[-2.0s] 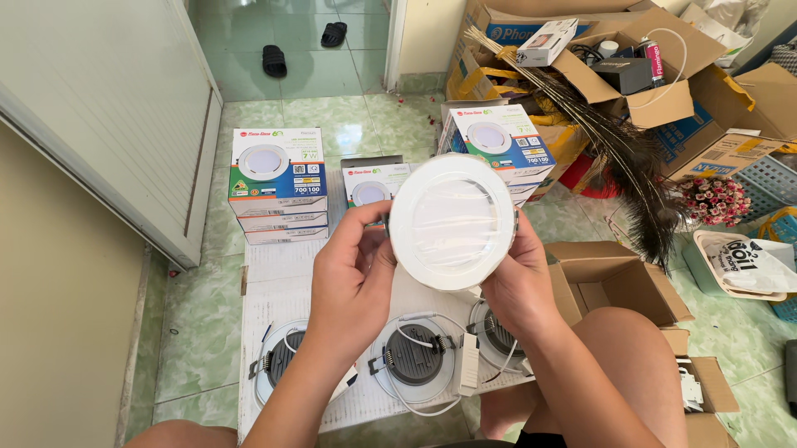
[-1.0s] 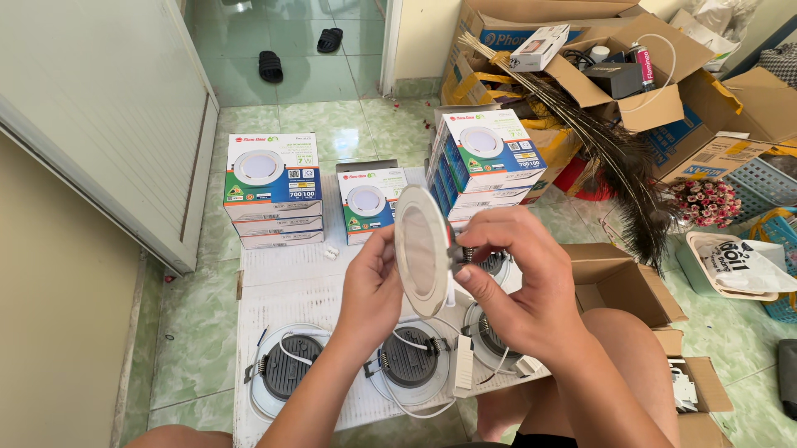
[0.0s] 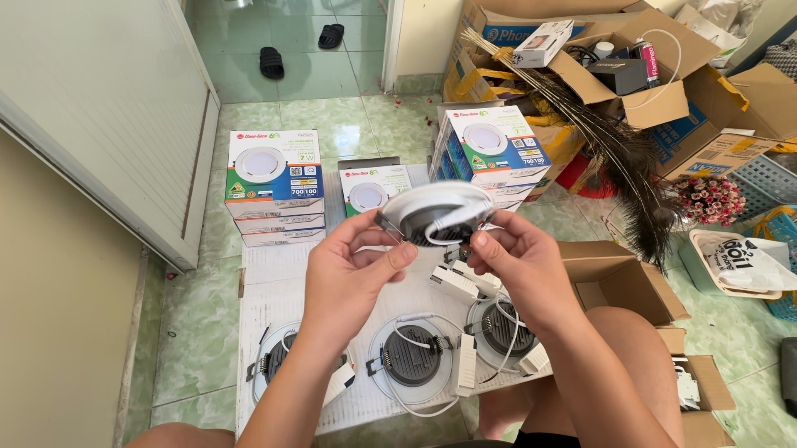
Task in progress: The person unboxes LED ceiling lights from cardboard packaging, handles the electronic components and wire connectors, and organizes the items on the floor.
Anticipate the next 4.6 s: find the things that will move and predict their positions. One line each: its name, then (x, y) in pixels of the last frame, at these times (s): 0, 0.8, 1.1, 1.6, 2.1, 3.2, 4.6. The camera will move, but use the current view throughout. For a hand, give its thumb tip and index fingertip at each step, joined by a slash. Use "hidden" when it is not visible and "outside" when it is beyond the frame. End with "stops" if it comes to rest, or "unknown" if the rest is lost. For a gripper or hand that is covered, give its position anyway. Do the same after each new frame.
round white LED downlight: (436, 214) (417, 223) (423, 210) (415, 214) (419, 216) (413, 212) (428, 211)
left hand: (415, 250)/(390, 217) (398, 236)/(373, 230) (400, 249)/(371, 203) (393, 244)/(364, 208) (362, 224)/(366, 209) (373, 233)/(349, 200) (398, 238)/(396, 228)
right hand: (477, 236)/(477, 215) (446, 235)/(447, 232) (449, 242)/(462, 202) (451, 239)/(454, 210) (479, 215)/(463, 205) (449, 239)/(449, 221) (461, 240)/(456, 237)

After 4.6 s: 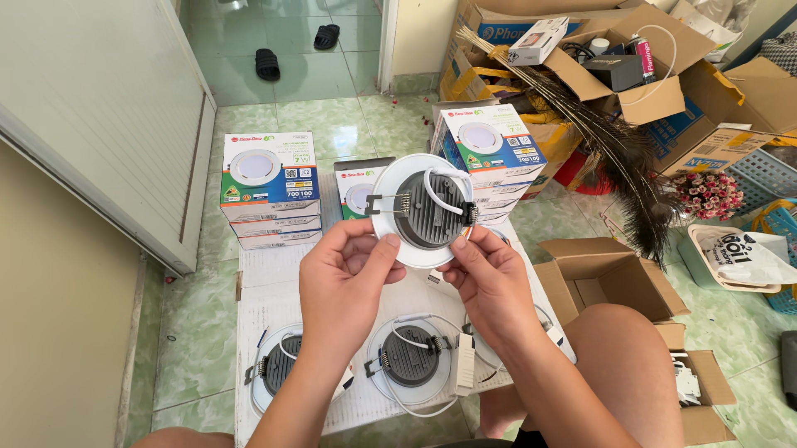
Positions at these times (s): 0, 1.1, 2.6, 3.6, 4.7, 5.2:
round white LED downlight: (423, 212) (410, 211) (380, 285) stops
white LED driver with cable: (437, 277) (437, 277) (437, 277) (459, 291) (504, 265) (438, 262)
left hand: (393, 239)/(392, 229) (369, 238)/(376, 236) (317, 283)/(321, 280) (416, 296)/(423, 281) (439, 277)/(438, 244) (395, 234)/(415, 216)
right hand: (458, 240)/(453, 237) (446, 245)/(447, 239) (457, 259)/(448, 238) (539, 313)/(532, 299) (475, 268)/(461, 224) (433, 274)/(437, 238)

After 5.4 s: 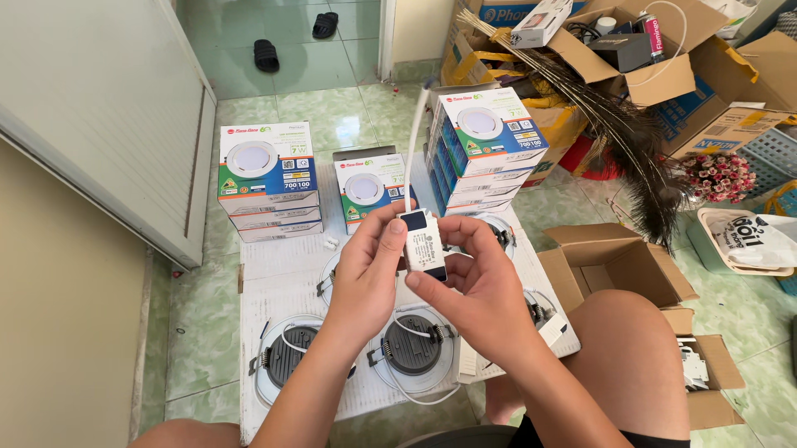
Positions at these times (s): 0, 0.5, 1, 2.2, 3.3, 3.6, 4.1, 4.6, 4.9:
white LED driver with cable: (423, 245) (431, 250) (424, 244) (435, 237) (439, 241) (428, 246) (423, 252) (431, 245) (422, 235)
left hand: (392, 226)/(409, 208) (414, 230)/(420, 205) (402, 220)/(407, 201) (417, 230)/(415, 214) (419, 233)/(415, 207) (417, 231)/(411, 206) (406, 225)/(400, 215) (401, 221)/(416, 242) (397, 220)/(418, 256)
right hand: (410, 281)/(435, 228) (430, 270)/(430, 231) (437, 258)/(423, 228) (418, 267)/(436, 226) (429, 255)/(417, 245) (428, 253)/(413, 242) (445, 253)/(437, 225) (482, 229)/(427, 221) (480, 231)/(430, 226)

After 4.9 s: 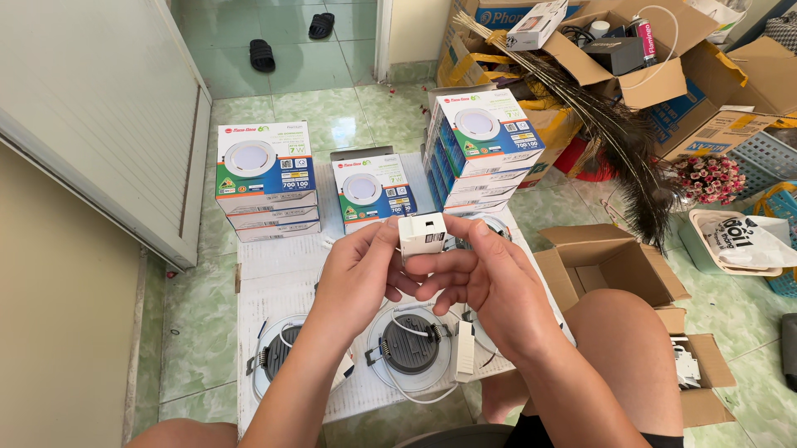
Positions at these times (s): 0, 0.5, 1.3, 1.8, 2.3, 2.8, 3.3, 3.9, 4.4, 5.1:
round white LED downlight: hidden hidden hidden (354, 279) (354, 279) (354, 279) (354, 279) (355, 276) (353, 246) (394, 222)
white LED driver with cable: (422, 234) (428, 250) (432, 226) (464, 244) (464, 293) (432, 309) (394, 306) (376, 303) (390, 270) (442, 249)
left hand: (397, 219)/(417, 255) (398, 217)/(403, 214) (434, 248)/(417, 192) (304, 207)/(301, 187) (292, 239)/(299, 240) (291, 256)/(299, 265) (316, 266)/(311, 272) (341, 288)/(331, 284) (342, 257)/(310, 228) (395, 253)/(346, 216)
right hand: (480, 230)/(429, 225) (464, 239)/(429, 222) (429, 243)/(430, 216) (453, 262)/(452, 245) (462, 312)/(451, 279) (438, 324)/(420, 298) (396, 335)/(390, 294) (373, 321)/(375, 295) (381, 288)/(392, 249) (421, 234)/(444, 221)

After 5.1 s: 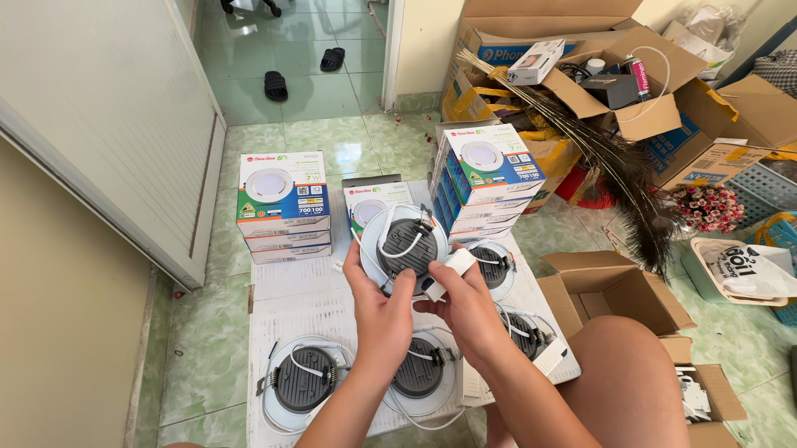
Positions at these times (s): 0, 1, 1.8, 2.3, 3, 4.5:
round white LED downlight: (405, 246) (423, 283) (473, 273) (518, 259) (515, 271) (414, 184)
white LED driver with cable: (450, 273) (471, 286) (520, 290) (561, 287) (550, 298) (451, 222)
open printed downlight box: (377, 205) (377, 205) (377, 205) (382, 212) (402, 218) (383, 290)
left hand: (405, 275)/(358, 240) (390, 272)/(392, 276) (384, 232)/(375, 222) (424, 216)/(334, 192) (397, 206)/(378, 176) (350, 239)/(368, 203)
right hand: (430, 258)/(451, 246) (470, 273)/(446, 282) (526, 281)/(499, 290) (571, 279)/(538, 290) (559, 289)/(517, 290) (445, 226)/(439, 211)

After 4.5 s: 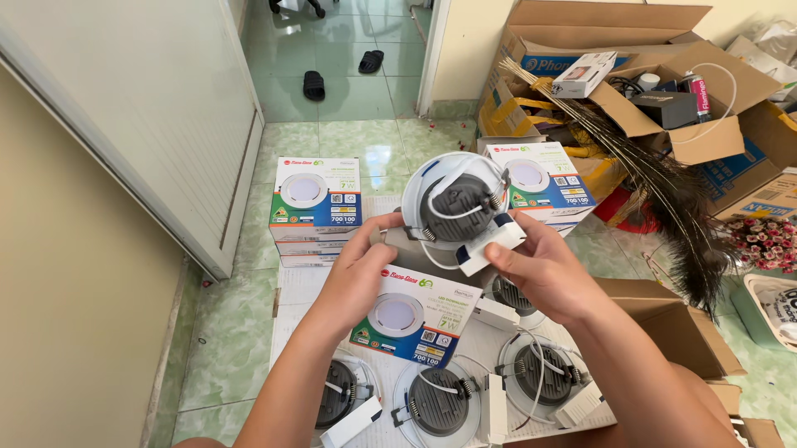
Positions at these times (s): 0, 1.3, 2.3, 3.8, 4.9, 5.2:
round white LED downlight: (456, 202) (414, 276) (409, 287) (414, 247) hidden hidden
white LED driver with cable: (491, 244) (464, 274) (453, 282) hidden hidden hidden
open printed downlight box: (413, 311) (412, 312) (414, 311) (422, 294) (458, 294) (458, 294)
small white wire connector: hidden hidden hidden (494, 217) (471, 251) (475, 249)
left hand: (384, 255)/(405, 217) (396, 302)/(395, 268) (394, 317)/(396, 267) (401, 264)/(375, 224) (464, 263)/(461, 242) (465, 262)/(469, 242)
right hand: (485, 249)/(478, 230) (456, 300)/(447, 252) (460, 303)/(459, 279) (495, 224)/(498, 208) (462, 274)/(474, 245) (483, 266)/(479, 243)

